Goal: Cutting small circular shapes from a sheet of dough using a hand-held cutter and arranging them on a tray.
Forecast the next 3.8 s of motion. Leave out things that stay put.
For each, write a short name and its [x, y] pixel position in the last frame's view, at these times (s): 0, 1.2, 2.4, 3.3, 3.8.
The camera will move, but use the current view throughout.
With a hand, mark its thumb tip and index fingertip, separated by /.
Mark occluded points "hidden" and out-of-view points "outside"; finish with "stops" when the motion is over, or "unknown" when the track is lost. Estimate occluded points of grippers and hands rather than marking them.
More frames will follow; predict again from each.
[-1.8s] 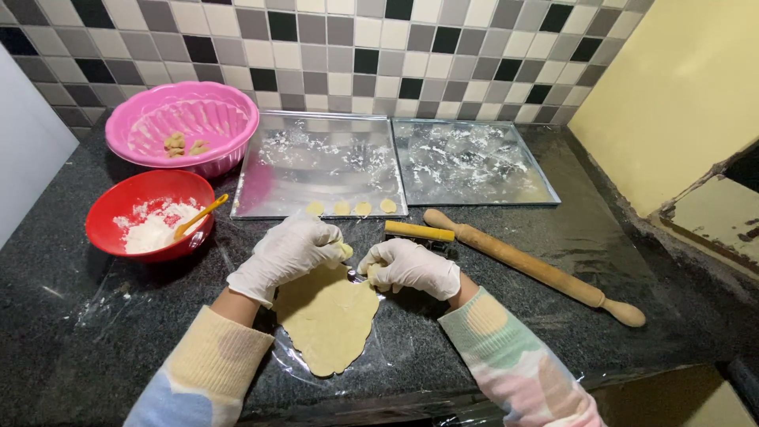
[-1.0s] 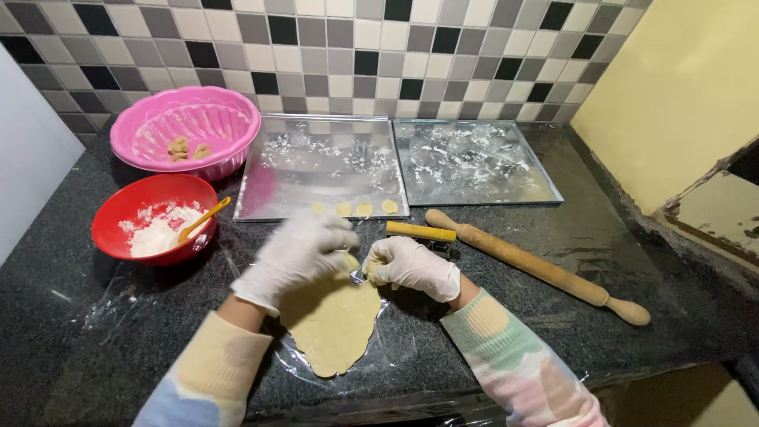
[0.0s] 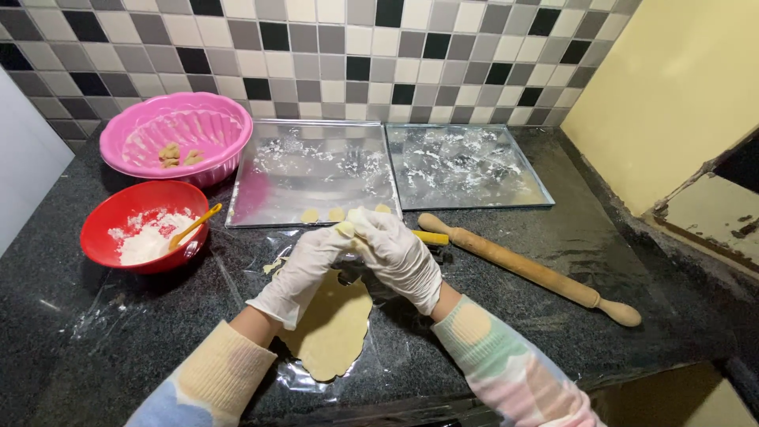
small dough circle: [345, 229] [336, 219] [275, 250] [313, 224] [311, 234]
left hand: [363, 242]/[369, 239] [349, 218]/[350, 218] [279, 248]/[272, 252] [314, 223]/[307, 241] [316, 233]/[315, 225]
right hand: [360, 241]/[351, 220] [358, 234]/[356, 230] [354, 244]/[352, 241] stops

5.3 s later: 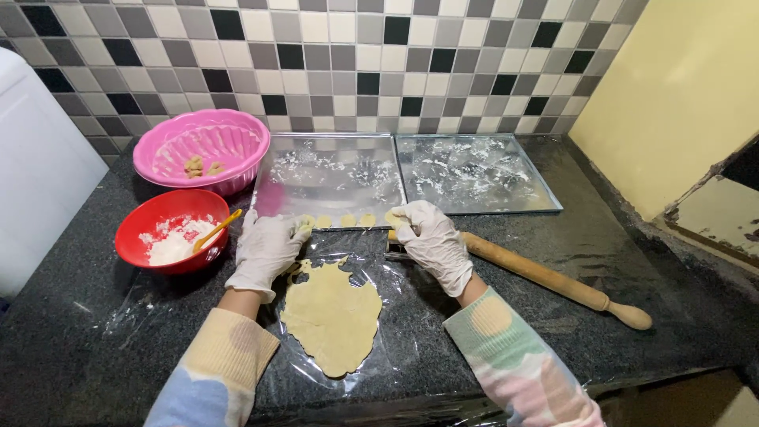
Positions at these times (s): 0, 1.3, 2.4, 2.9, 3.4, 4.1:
yellow-handled metal dough cutter: [409, 243] [391, 291] [384, 296] [383, 241] [401, 221] [418, 240]
left hand: [312, 228]/[308, 227] [344, 291]/[349, 271] [348, 293]/[344, 279] stops
right hand: [393, 222]/[390, 214] [375, 289]/[371, 281] [350, 296]/[358, 277] [382, 239]/[382, 226] [403, 194]/[389, 175] [358, 280]/[353, 267]

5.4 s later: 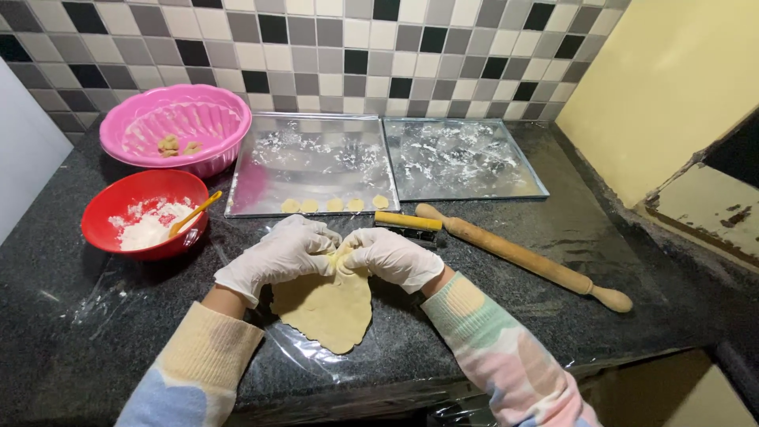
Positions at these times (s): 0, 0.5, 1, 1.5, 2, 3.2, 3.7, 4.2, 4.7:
small dough circle: [337, 260] [335, 260] [336, 266] [345, 252] [350, 251] [359, 258] [361, 258] [360, 260] [354, 264]
wad of dough scraps: hidden hidden [357, 252] [359, 261] [363, 263] [373, 262] [373, 260] [371, 255] [376, 247]
left hand: [340, 268]/[339, 262] [339, 271]/[332, 268] [336, 276]/[337, 270] [347, 251]/[344, 258] [352, 256]/[351, 260] [362, 266]/[365, 262] [366, 265]/[368, 264] [365, 269]/[366, 266] [356, 269]/[359, 262]
right hand: [342, 264]/[339, 257] [339, 268]/[335, 254] [344, 270]/[352, 253] [346, 265]/[346, 262] [354, 271]/[354, 270] [361, 264]/[367, 265] [361, 260]/[365, 258] [361, 265]/[366, 261] [373, 251]/[376, 251]

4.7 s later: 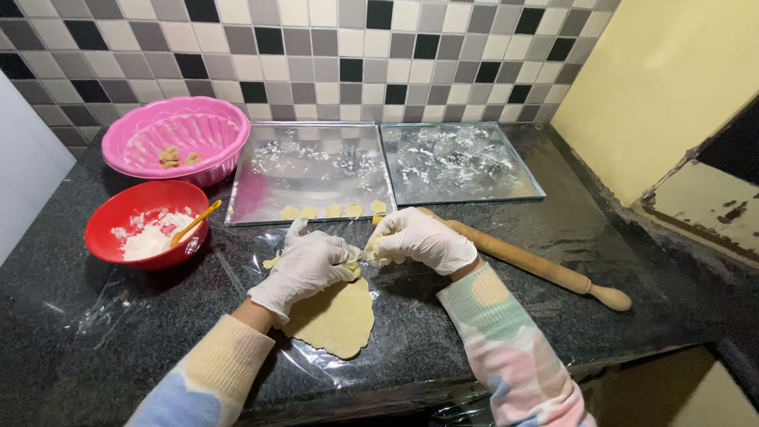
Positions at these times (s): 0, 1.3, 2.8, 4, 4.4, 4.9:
small dough circle: [353, 269] [344, 227] [345, 228] [302, 201] [290, 205] [278, 210]
wad of dough scraps: [374, 251] hidden [365, 227] [360, 213] stops
left hand: [355, 274]/[358, 267] [362, 234]/[357, 216] [349, 231]/[347, 226] [316, 205]/[317, 204] [276, 182]/[273, 173] [264, 182]/[249, 167]
right hand: [371, 255]/[374, 256] [359, 223]/[341, 219] [357, 218]/[352, 215] [365, 205]/[351, 205] [358, 208]/[350, 206] [360, 212]/[354, 205]

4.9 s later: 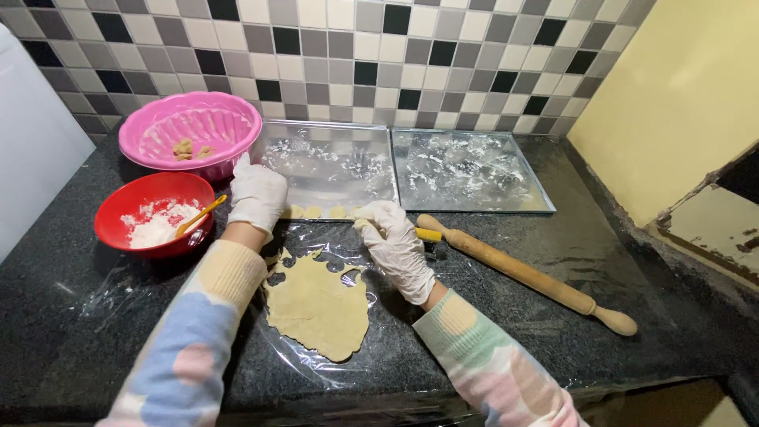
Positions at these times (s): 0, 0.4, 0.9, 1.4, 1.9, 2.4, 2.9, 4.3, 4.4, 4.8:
yellow-handled metal dough cutter: [426, 237] [400, 238] [372, 289] [372, 293] [368, 292] [371, 298] [372, 302] [411, 246] stops
rolled dough sheet: [317, 306] [317, 306] [317, 316] [317, 316] [316, 316] [317, 317] [316, 318] [320, 323] stops
left hand: [271, 181]/[257, 166] [319, 280]/[334, 271] [318, 285]/[331, 268] [318, 286]/[331, 268] [320, 287]/[332, 270] [319, 288]/[331, 271] [320, 287]/[329, 269] [339, 315]/[351, 286] [337, 314]/[343, 289] [339, 318]/[336, 289]
right hand: [359, 218]/[354, 211] [397, 242]/[405, 228] [380, 291]/[373, 278] [381, 298]/[379, 286] [376, 298]/[374, 281] [372, 300]/[367, 285] [370, 304]/[363, 289] [360, 286]/[364, 268] [358, 305]/[362, 285] [347, 316]/[351, 297]

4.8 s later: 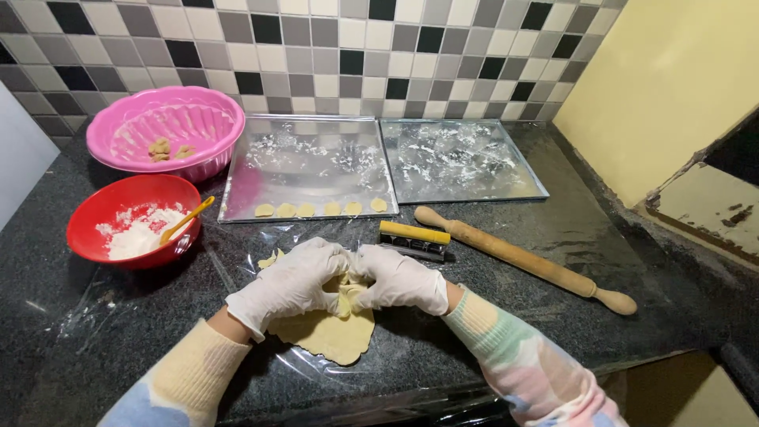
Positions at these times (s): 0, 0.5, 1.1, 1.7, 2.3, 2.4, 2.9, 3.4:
small dough circle: [347, 297] [340, 281] [337, 275] [338, 275] [343, 275] [347, 275] [352, 273] [363, 274]
left hand: [344, 313]/[339, 283] [350, 291]/[343, 279] [347, 280]/[347, 262] [343, 282]/[351, 272] [346, 282]/[350, 275] [351, 280]/[356, 270] [360, 275]/[352, 275] [363, 278]/[363, 284]
right hand: [352, 311]/[354, 291] [344, 288]/[349, 284] [350, 279]/[340, 262] [353, 287]/[361, 267] [366, 274]/[366, 274] [366, 274]/[367, 276] [360, 271]/[366, 272] [371, 269]/[374, 275]

